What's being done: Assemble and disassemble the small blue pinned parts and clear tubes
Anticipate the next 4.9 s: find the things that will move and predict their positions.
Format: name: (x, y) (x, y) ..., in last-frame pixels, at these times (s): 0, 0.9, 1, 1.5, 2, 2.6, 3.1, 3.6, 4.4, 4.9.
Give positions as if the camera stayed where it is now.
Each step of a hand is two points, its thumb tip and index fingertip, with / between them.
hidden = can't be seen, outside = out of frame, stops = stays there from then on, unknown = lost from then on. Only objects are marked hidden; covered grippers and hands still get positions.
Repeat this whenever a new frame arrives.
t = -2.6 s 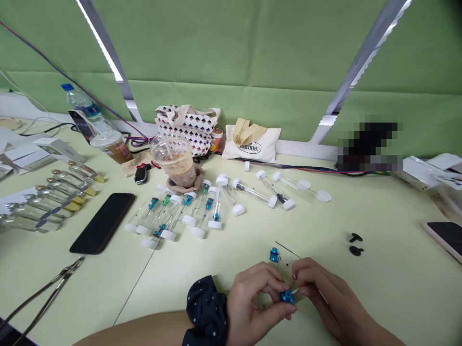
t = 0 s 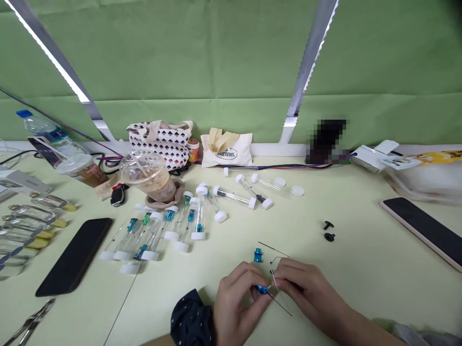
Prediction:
blue pinned part: (262, 289) (256, 281) (258, 283) (250, 271) (249, 270) (260, 284) (272, 307) (267, 296) (269, 293) (270, 291)
small metal hex key: (281, 305) (270, 297) (269, 298) (274, 296) (277, 284) (277, 284) hidden hidden hidden hidden
small black knob: (329, 236) (329, 236) (329, 236) (329, 236) (317, 248) (297, 267) (282, 283) (277, 284) (282, 287) (279, 281)
left hand: (271, 295)/(272, 292) (264, 287)/(265, 287) (264, 286)/(265, 284) (247, 265)/(247, 265) (247, 264)/(247, 265) (261, 280)/(261, 280) (279, 322)/(281, 302) (270, 316)/(268, 293) (269, 305)/(266, 289) (271, 311)/(265, 293)
right hand: (276, 277)/(280, 294) (276, 281)/(285, 298) (277, 281)/(286, 298) (277, 295)/(283, 301) (321, 237)/(321, 233) (298, 271)/(292, 268) (285, 298)/(298, 284) (278, 299)/(277, 291) (281, 310)/(278, 292) (279, 294)/(276, 282)

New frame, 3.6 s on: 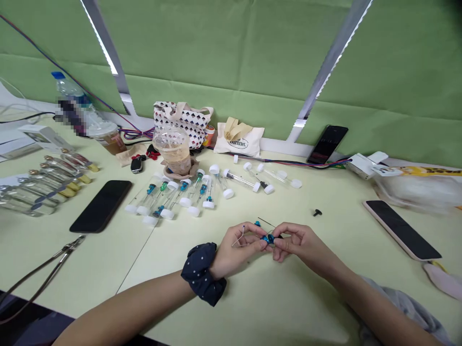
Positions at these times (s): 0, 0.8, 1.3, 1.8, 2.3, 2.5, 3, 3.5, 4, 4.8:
small black knob: (273, 238) (277, 240) (275, 237) (276, 232) (282, 242) (277, 235) (276, 239) (282, 244) (277, 240) (279, 243)
right hand: (275, 240)/(273, 240) (277, 246)/(274, 241) (276, 238)/(273, 236) (276, 234)/(275, 236) (279, 230)/(271, 235) (277, 237)/(273, 240) (278, 237)/(269, 230) (280, 232)/(267, 226) stops

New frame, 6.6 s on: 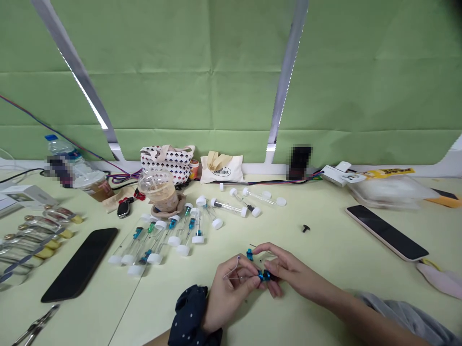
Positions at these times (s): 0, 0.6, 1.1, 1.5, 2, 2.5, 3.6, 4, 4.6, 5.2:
blue pinned part: (263, 276) (263, 276) (265, 278) (259, 277) (263, 282) (266, 283) (268, 282) (266, 279) (271, 283) (288, 257)
small black knob: (271, 277) (270, 276) (272, 279) (272, 280) (273, 280) (273, 281) (274, 282) (272, 280) (278, 284) hidden
left hand: (263, 279)/(258, 278) (263, 281)/(257, 279) (264, 282)/(257, 281) (262, 282)/(255, 279) (265, 290)/(257, 284) (266, 291)/(258, 286) (267, 288)/(261, 285) (268, 287)/(262, 286) (270, 290)/(264, 289) (277, 235)/(288, 230)
right hand: (264, 264)/(253, 256) (264, 262)/(252, 259) (263, 262)/(251, 263) (262, 267)/(251, 262) (264, 268)/(251, 263) (264, 264)/(253, 266) (266, 265)/(255, 267) (267, 267)/(257, 265) (271, 263)/(254, 270) (290, 226)/(271, 248)

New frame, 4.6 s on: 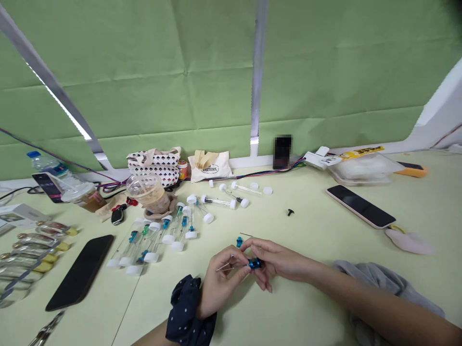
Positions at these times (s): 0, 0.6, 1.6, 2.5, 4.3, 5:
blue pinned part: (253, 263) (269, 239) (286, 209) hidden hidden hidden
clear tube with white end: (246, 189) (246, 189) (256, 194) (230, 266) (216, 272) (215, 275)
left hand: (252, 269)/(248, 269) (256, 220)/(266, 215) (256, 199)/(260, 193) (247, 250)/(247, 245) (226, 239)/(220, 239) (229, 244)/(227, 236)
right hand: (252, 246)/(241, 255) (269, 212)/(254, 234) (286, 193)/(280, 204) (233, 235)/(225, 233) (178, 210)/(171, 200) (229, 223)/(226, 233)

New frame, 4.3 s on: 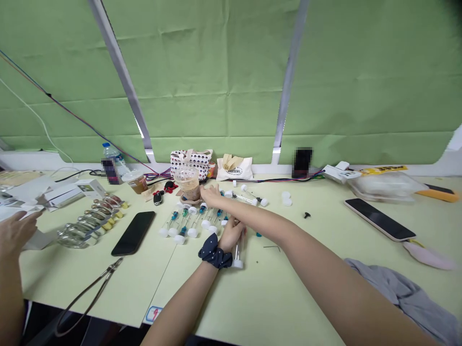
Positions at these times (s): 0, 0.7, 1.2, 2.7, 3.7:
clear tube with white end: (239, 248) (240, 247) (240, 236) (240, 230) (267, 188)
white tube cap: (286, 195) (284, 192) (282, 189) (240, 217) (279, 183)
left hand: (250, 222)/(244, 222) (255, 223)/(251, 219) (247, 213)/(245, 209) (249, 222)/(247, 221) (253, 226)/(241, 205)
right hand: (208, 197)/(203, 190) (253, 210)/(250, 217) (279, 193)/(278, 192) (243, 221)/(236, 218) (267, 192)/(271, 182)

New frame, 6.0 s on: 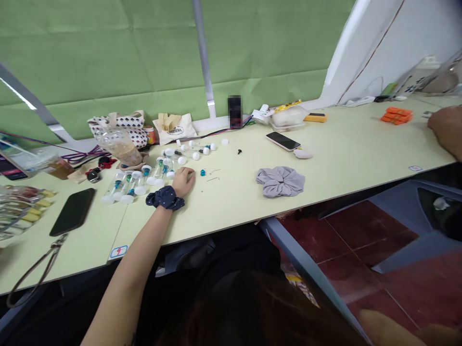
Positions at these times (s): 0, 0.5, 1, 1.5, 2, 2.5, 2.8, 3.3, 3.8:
blue pinned part: (203, 172) (203, 172) (203, 172) (200, 173) (194, 173) stops
thin straight metal pin: (212, 169) (212, 169) (212, 169) (208, 170) (201, 169) (200, 170) (200, 170) (201, 171) (192, 167)

